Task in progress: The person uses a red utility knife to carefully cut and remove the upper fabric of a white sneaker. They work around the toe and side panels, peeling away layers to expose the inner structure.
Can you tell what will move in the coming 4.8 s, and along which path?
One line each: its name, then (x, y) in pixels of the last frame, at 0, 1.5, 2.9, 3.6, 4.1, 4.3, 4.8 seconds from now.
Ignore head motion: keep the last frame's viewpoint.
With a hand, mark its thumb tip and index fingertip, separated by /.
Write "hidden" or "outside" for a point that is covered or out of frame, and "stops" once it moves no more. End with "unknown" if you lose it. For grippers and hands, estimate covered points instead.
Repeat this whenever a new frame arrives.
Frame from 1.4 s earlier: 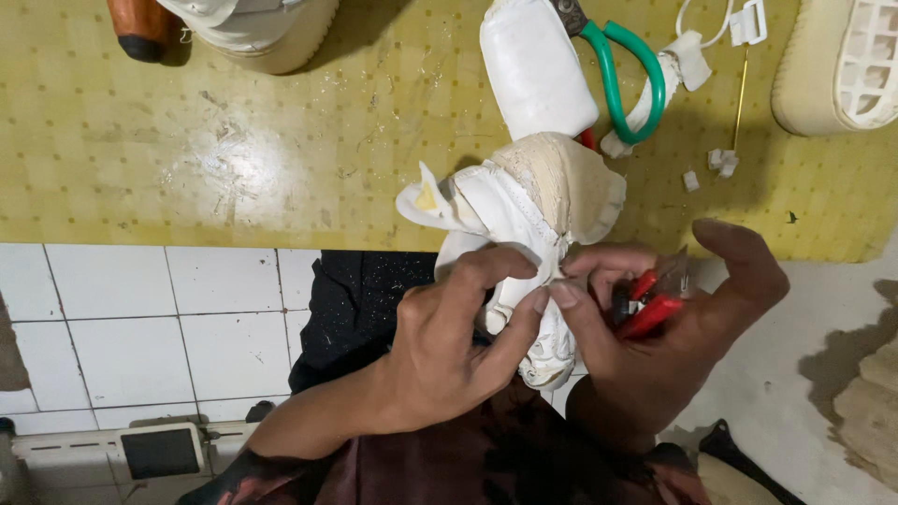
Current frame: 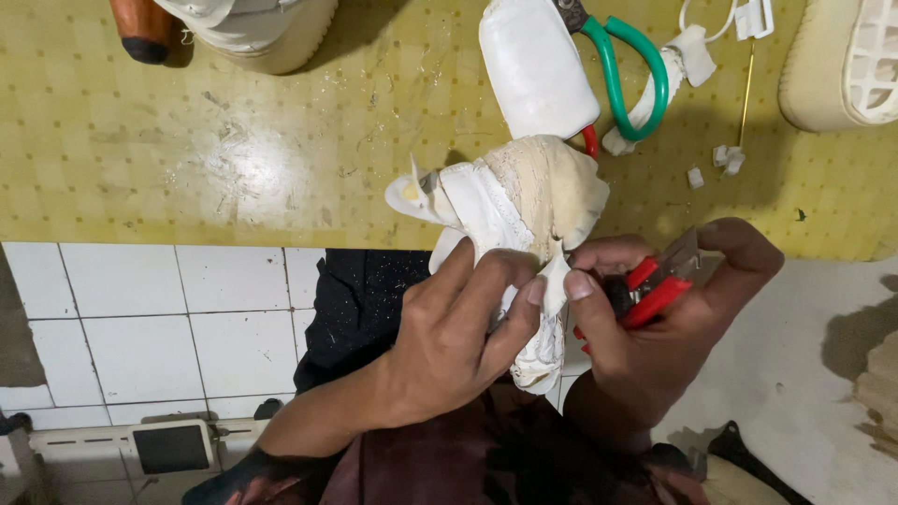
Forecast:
red utility knife: (651, 288) (652, 297) (653, 298) (633, 276) (637, 283) (635, 275) (640, 287)
left hand: (534, 288)/(530, 286) (545, 286)/(539, 282) (566, 333)/(536, 278) (530, 283)/(523, 282) (532, 288)/(528, 274) (534, 288)/(527, 280) (574, 327)/(533, 275)
right hand: (579, 278)/(690, 250) (584, 283)/(700, 264) (576, 293)/(700, 274) (577, 278)/(674, 238) (568, 301)/(664, 264) (568, 297)/(670, 246) (570, 273)/(689, 236)

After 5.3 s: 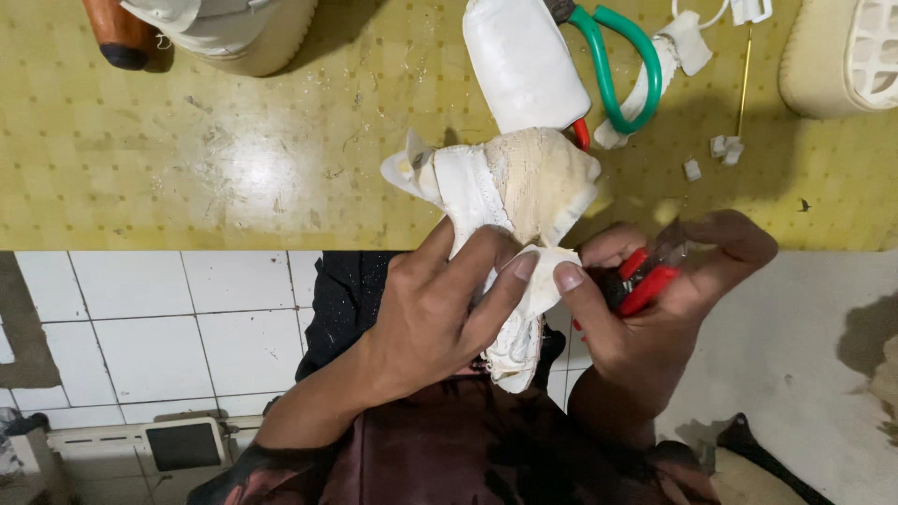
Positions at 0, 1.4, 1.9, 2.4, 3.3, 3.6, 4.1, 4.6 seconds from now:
red utility knife: (641, 281) (640, 275) (633, 275) (613, 294) (597, 285) (590, 291) (594, 280) (585, 294)
left hand: (527, 267)/(513, 270) (535, 283)/(515, 240) (476, 306)/(474, 266) (521, 316)/(482, 298) (510, 302)/(475, 281) (519, 288)/(474, 261) (506, 282)/(468, 253) (527, 298)/(425, 189)
right hand: (567, 273)/(684, 244) (577, 261)/(695, 245) (575, 241)/(693, 246) (538, 287)/(659, 239) (540, 299)/(627, 231) (525, 297)/(619, 233) (544, 302)/(620, 220) (530, 302)/(640, 237)

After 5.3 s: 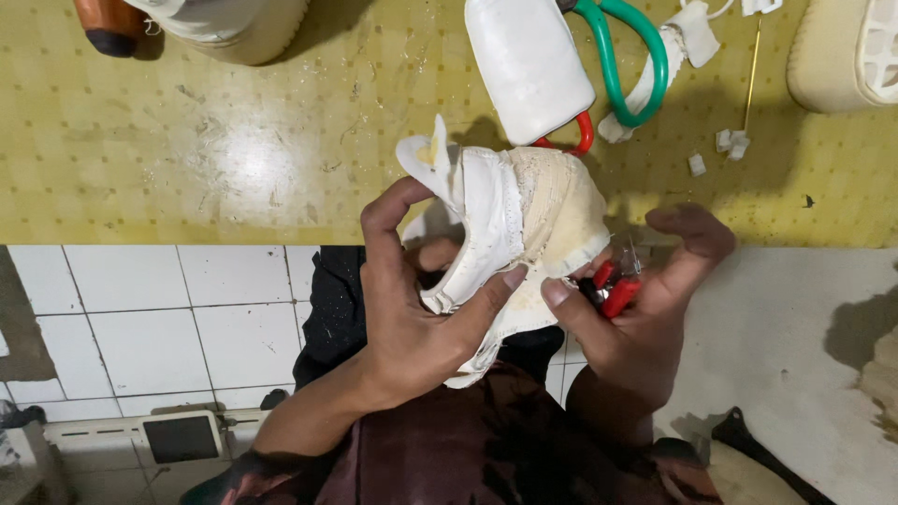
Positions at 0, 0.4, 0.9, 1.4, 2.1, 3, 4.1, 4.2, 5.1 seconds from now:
red utility knife: (615, 288) (618, 300) (603, 305) (604, 284) (622, 301) (610, 287) (601, 295) (593, 286) (603, 284)
left hand: (515, 275)/(435, 196) (525, 291)/(439, 202) (528, 283)/(431, 180) (517, 266)/(425, 181) (497, 316)/(481, 237) (511, 285)/(503, 273) (517, 276)/(458, 207) (510, 270)/(450, 213) (531, 284)/(440, 158)
right hand: (553, 293)/(654, 234) (553, 302)/(671, 248) (556, 303)/(647, 280) (568, 299)/(645, 252) (549, 291)/(659, 249) (557, 298)/(639, 233) (542, 291)/(629, 250) (544, 286)/(626, 239) (551, 274)/(632, 241)

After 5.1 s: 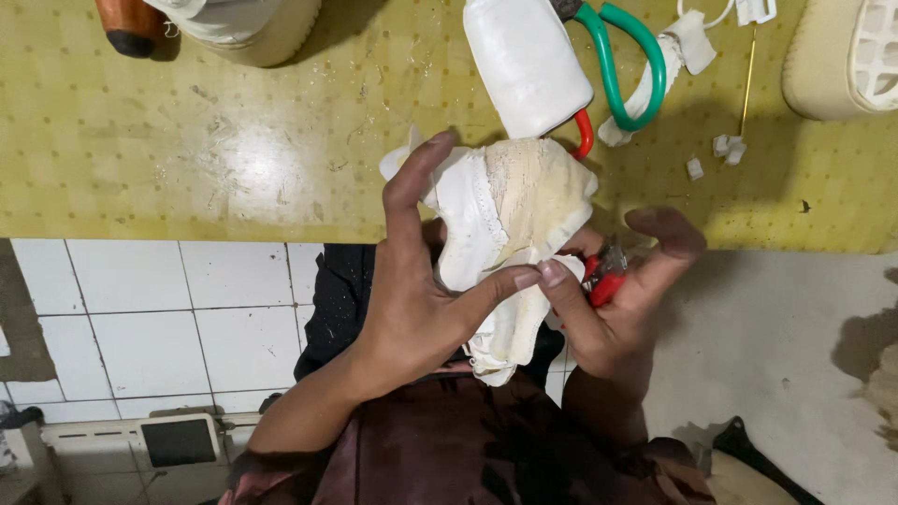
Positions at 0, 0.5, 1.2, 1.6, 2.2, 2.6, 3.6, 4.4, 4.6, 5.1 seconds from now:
white sneaker upper: (511, 241) (504, 238) (510, 240) (509, 237) (502, 233) (508, 235) (496, 221) (480, 213) (471, 217) (413, 194)
red utility knife: (603, 278) (595, 258) (614, 270) (594, 284) (589, 291) (593, 286) (582, 297) (594, 311) (587, 299) (596, 279)
left hand: (532, 277)/(445, 153) (518, 258)/(452, 167) (523, 253)/(475, 186) (521, 249)/(476, 176) (521, 301)/(501, 247) (514, 288)/(498, 290) (504, 300)/(474, 215) (520, 320)/(446, 210) (510, 315)/(439, 215) (489, 297)/(415, 202)
right hand: (552, 269)/(631, 236) (562, 267)/(628, 218) (560, 258)/(669, 233) (553, 299)/(639, 239) (539, 277)/(625, 253) (543, 276)/(636, 237) (527, 298)/(606, 254) (536, 320)/(612, 271) (537, 313)/(612, 249) (559, 265)/(599, 212)

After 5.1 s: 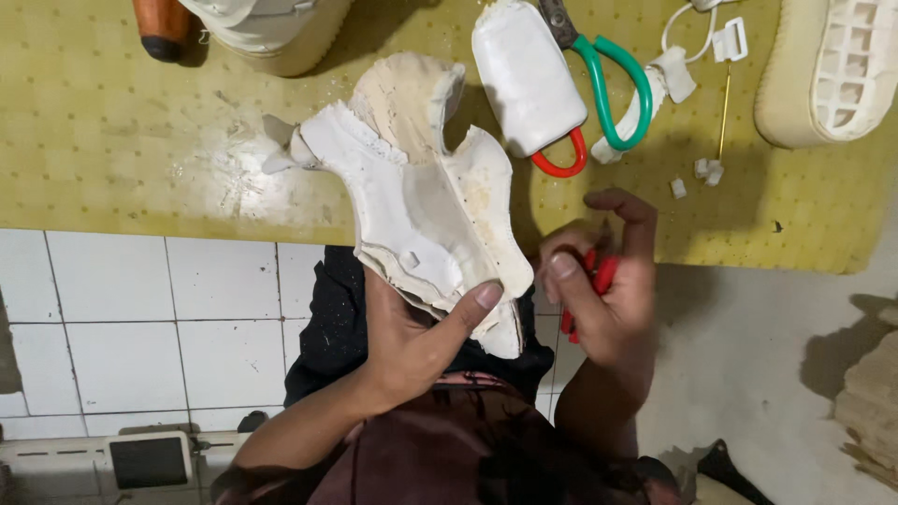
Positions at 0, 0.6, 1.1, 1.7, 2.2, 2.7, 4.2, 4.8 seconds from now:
white sneaker upper: (425, 196) (470, 209) (462, 218) (472, 235) (487, 248) (483, 250) (424, 269) (348, 285)
red utility knife: (592, 281) (557, 274) (551, 259) (554, 272) (567, 273) (564, 266) (523, 285) (534, 362)
left hand: (494, 294)/(427, 204) (480, 268)/(433, 240) (479, 270)/(438, 250) (495, 290)/(422, 210) (493, 279)/(458, 237) (489, 273)/(453, 231) (414, 284)/(376, 219) (317, 282)/(327, 224)
right hand: (558, 267)/(595, 219) (485, 272)/(577, 218) (501, 264)/(582, 178) (508, 279)/(583, 208) (503, 282)/(597, 194) (515, 271)/(580, 194) (470, 289)/(552, 192) (506, 352)/(530, 322)

